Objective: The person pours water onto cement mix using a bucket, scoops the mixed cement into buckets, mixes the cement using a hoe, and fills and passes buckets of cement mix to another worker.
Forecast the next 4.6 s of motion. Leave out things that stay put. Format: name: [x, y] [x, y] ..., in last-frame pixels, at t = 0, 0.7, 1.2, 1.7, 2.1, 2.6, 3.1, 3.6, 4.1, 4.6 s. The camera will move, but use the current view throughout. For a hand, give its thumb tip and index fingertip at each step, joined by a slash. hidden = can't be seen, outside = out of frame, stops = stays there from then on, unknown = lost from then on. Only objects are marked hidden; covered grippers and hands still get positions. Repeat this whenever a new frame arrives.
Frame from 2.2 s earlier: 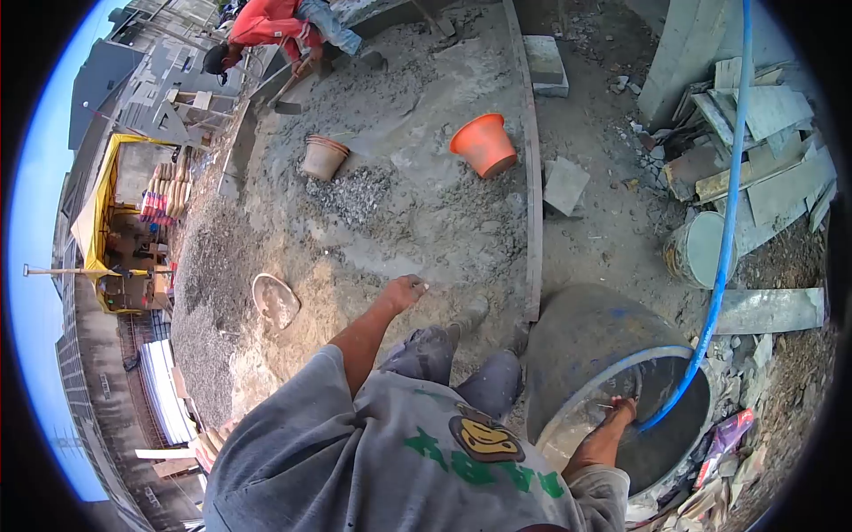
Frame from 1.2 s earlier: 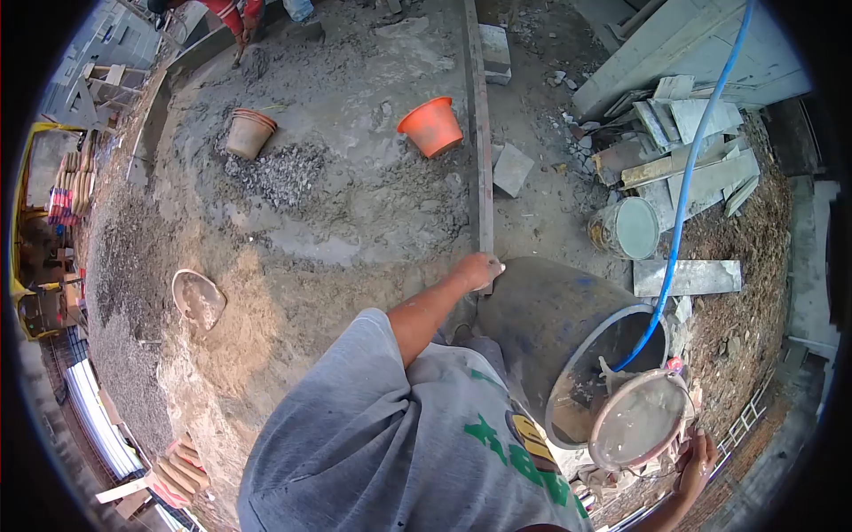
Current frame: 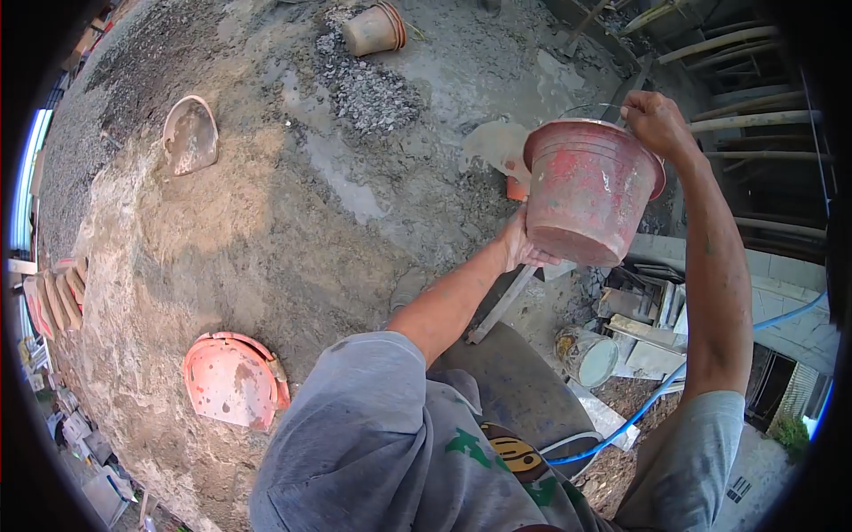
worn red bucket: [588, 192] [667, 371] [536, 465] [485, 440] [507, 454] [541, 486] [639, 484] [645, 227] [566, 126] [593, 100]
left hand: [530, 197]/[560, 228] [506, 251]/[496, 255] [461, 275]/[451, 268] [477, 306]/[471, 290] [518, 318]/[509, 303] [466, 289]/[457, 281] [482, 262]/[475, 258] [535, 158]/[530, 161] [525, 116]/[534, 133] [558, 92]/[559, 115]
right hand: [627, 107]/[632, 112] [687, 418]/[691, 408] [543, 477]/[545, 473] [520, 409]/[517, 410] [536, 431]/[530, 435] [582, 507]/[569, 510] [699, 507]/[685, 517] [700, 259]/[698, 266] [605, 81]/[606, 88] [618, 73]/[619, 79]

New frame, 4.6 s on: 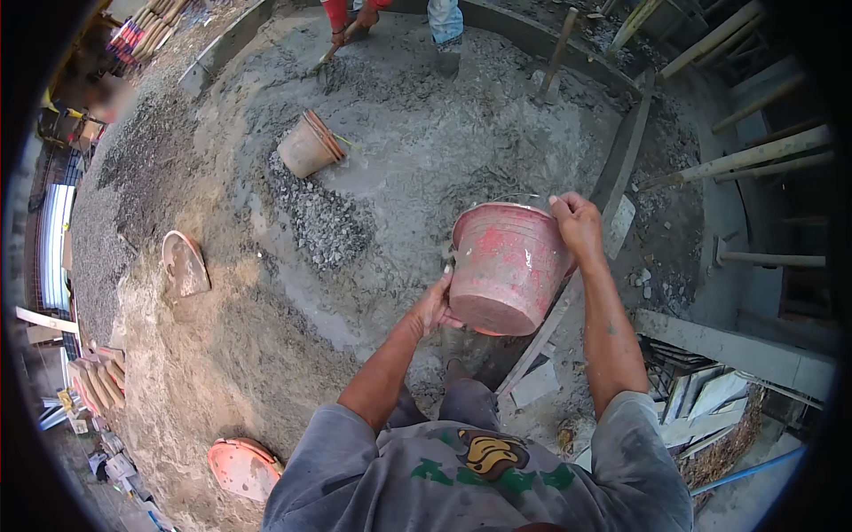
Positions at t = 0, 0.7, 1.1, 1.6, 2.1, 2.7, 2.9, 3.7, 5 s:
worn red bucket: [507, 267] [531, 431] outside outside hidden hidden hidden hidden hidden
left hand: [449, 271]/[469, 286] [365, 336]/[367, 333] [314, 320]/[312, 323] [413, 351]/[410, 347] [311, 329]/[307, 333] [309, 342]/[311, 343] [289, 348]/[291, 353] [328, 224]/[330, 233] [353, 104]/[359, 111]
right hand: [551, 205]/[555, 213] [530, 449]/[538, 451] outside outside outside [501, 471]/[503, 466] [488, 457]/[488, 454] [573, 267]/[573, 268] [562, 71]/[560, 76]

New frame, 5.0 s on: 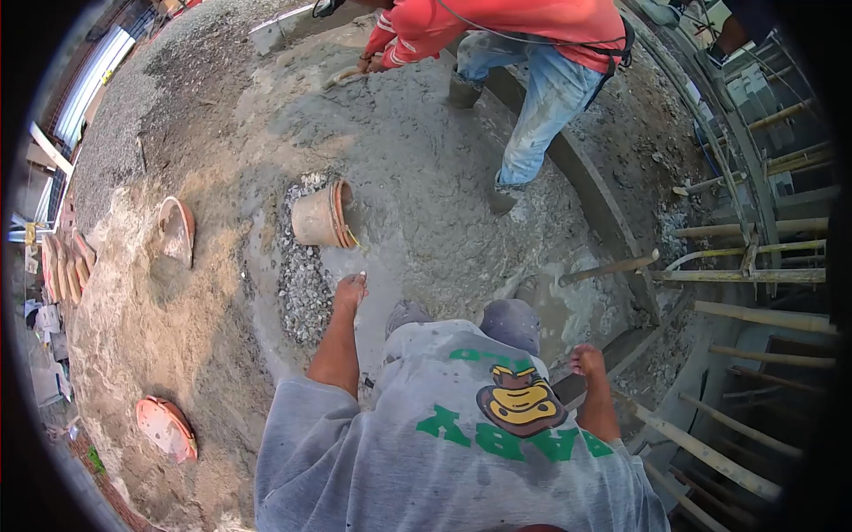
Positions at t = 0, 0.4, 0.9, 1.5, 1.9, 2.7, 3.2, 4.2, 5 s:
cement-stained orange bucket with yellow handle: [341, 214] [341, 214] [341, 214] [341, 214] [338, 231] [399, 258] [404, 275] [369, 302] [420, 131]
cement-stained orange bucket with wire handle: [333, 215] [333, 215] [333, 215] [333, 215] [333, 215] [408, 253] [401, 259] [362, 349] [362, 349]
beige cement-coated bucket with white handle: [319, 217] [319, 217] [319, 217] [319, 217] [319, 217] [390, 253] [385, 256] [355, 356] [355, 356]
left hand: [364, 274]/[366, 280] [440, 299]/[439, 303] [455, 360]/[460, 361] [405, 376]/[409, 375] [421, 383]/[426, 383] [397, 273]/[387, 272] [392, 280]/[383, 286] [378, 309]/[388, 307] [422, 127]/[431, 129]
right hand: [578, 349]/[575, 348] [630, 270]/[626, 270] [566, 262]/[564, 257] [412, 274]/[418, 267] [361, 255]/[367, 249] [436, 276]/[445, 275] [441, 278]/[449, 277] [388, 288]/[387, 268] [449, 122]/[444, 122]

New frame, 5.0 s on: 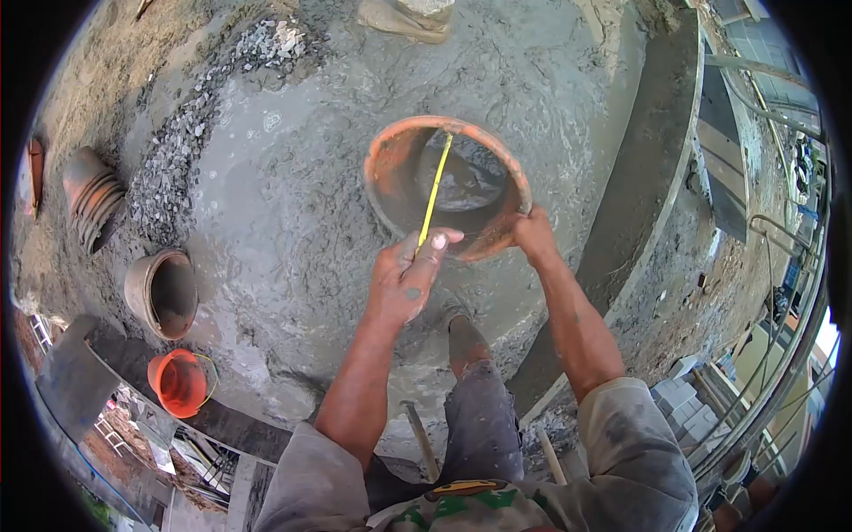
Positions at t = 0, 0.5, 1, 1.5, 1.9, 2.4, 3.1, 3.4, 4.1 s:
cement-stained orange bucket with yellow handle: [449, 186] [486, 117] [315, 305] [291, 369] [373, 474] hidden hidden hidden hidden
cement-stained orange bucket with wire handle: [168, 294] [168, 294] [168, 294] [168, 294] [168, 294] [168, 294] [168, 294] [168, 294] [206, 367]
beige cement-coated bucket with white handle: [160, 293] [160, 293] [160, 293] [160, 293] [160, 293] [160, 293] [160, 293] [160, 293] [213, 363]
left hand: [434, 233]/[448, 243] [452, 184]/[458, 202] [333, 369]/[341, 377] [298, 390]/[291, 368] [222, 493]/[226, 481] outside [289, 500]/[289, 482] [241, 472]/[244, 463] [207, 419]/[198, 415]
right hand: [507, 217]/[506, 198] [524, 136]/[534, 106] [395, 313]/[397, 283] [334, 347]/[337, 350] [414, 439]/[414, 450] unknown

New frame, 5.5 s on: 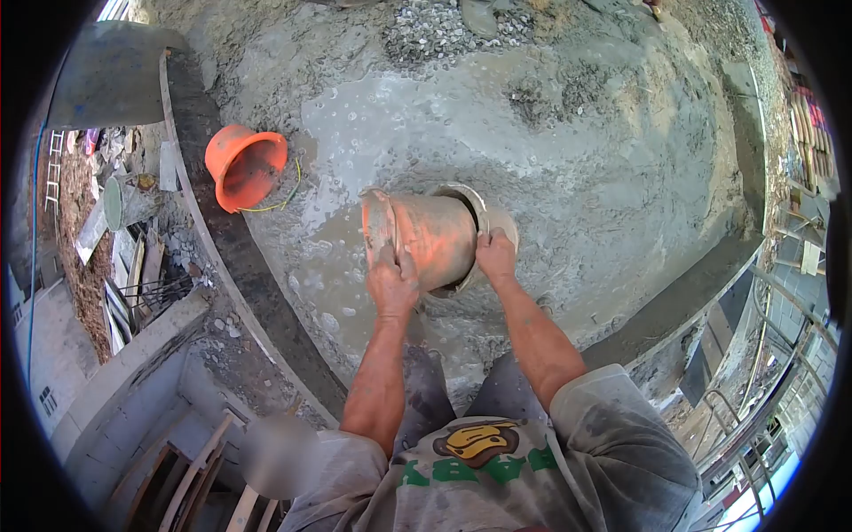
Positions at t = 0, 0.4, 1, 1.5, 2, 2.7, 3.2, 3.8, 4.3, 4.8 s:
cement-stained orange bucket with wire handle: [418, 241] [317, 254] [574, 293] [708, 236] [669, 224] [549, 234] [551, 230] [692, 484] outside hidden
beige cement-coated bucket with white handle: [477, 235] [481, 234] [418, 190] stops
left hand: [401, 246]/[395, 256] [332, 279]/[324, 287] [659, 310]/[644, 319] [693, 229]/[687, 234] [645, 250]/[639, 257] [603, 265]/[582, 261] [603, 227]/[586, 213] [695, 317]/[689, 300] [719, 294]/[706, 276] [387, 264]/[365, 252]
right hand: [479, 238]/[486, 243] [462, 244]/[469, 246] [590, 308]/[574, 306] [711, 255]/[726, 256] [671, 258]/[687, 249] [569, 270]/[572, 257] [576, 263]/[566, 263] [702, 524]/[701, 519] outside [535, 308]/[552, 292]

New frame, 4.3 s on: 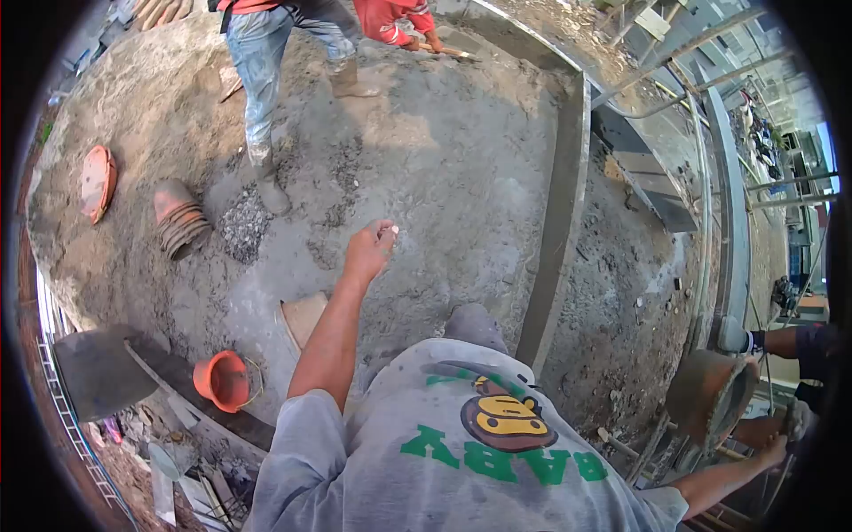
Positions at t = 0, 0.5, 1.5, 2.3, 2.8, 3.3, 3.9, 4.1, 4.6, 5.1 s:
beige cement-coated bucket with white handle: [305, 323] [305, 323] [427, 258] [409, 222] [363, 321] [368, 308] [486, 307] [593, 332] [698, 388] hidden
left hand: [393, 232]/[388, 230] [293, 374]/[282, 376] [436, 242]/[437, 256] [399, 277]/[403, 286] [352, 299]/[360, 309] [301, 333]/[306, 333] [357, 293]/[357, 294] [391, 251]/[392, 248] [344, 284]/[344, 286] [304, 367]/[311, 368]
right hand: [789, 419]/[785, 421] [406, 329]/[413, 309] [459, 267]/[458, 266] [426, 243]/[419, 219] [388, 307]/[391, 306] [363, 318]/[367, 325] [513, 324]/[508, 332] [652, 365]/[643, 368] [790, 383]/[786, 387] [533, 262]/[536, 253]

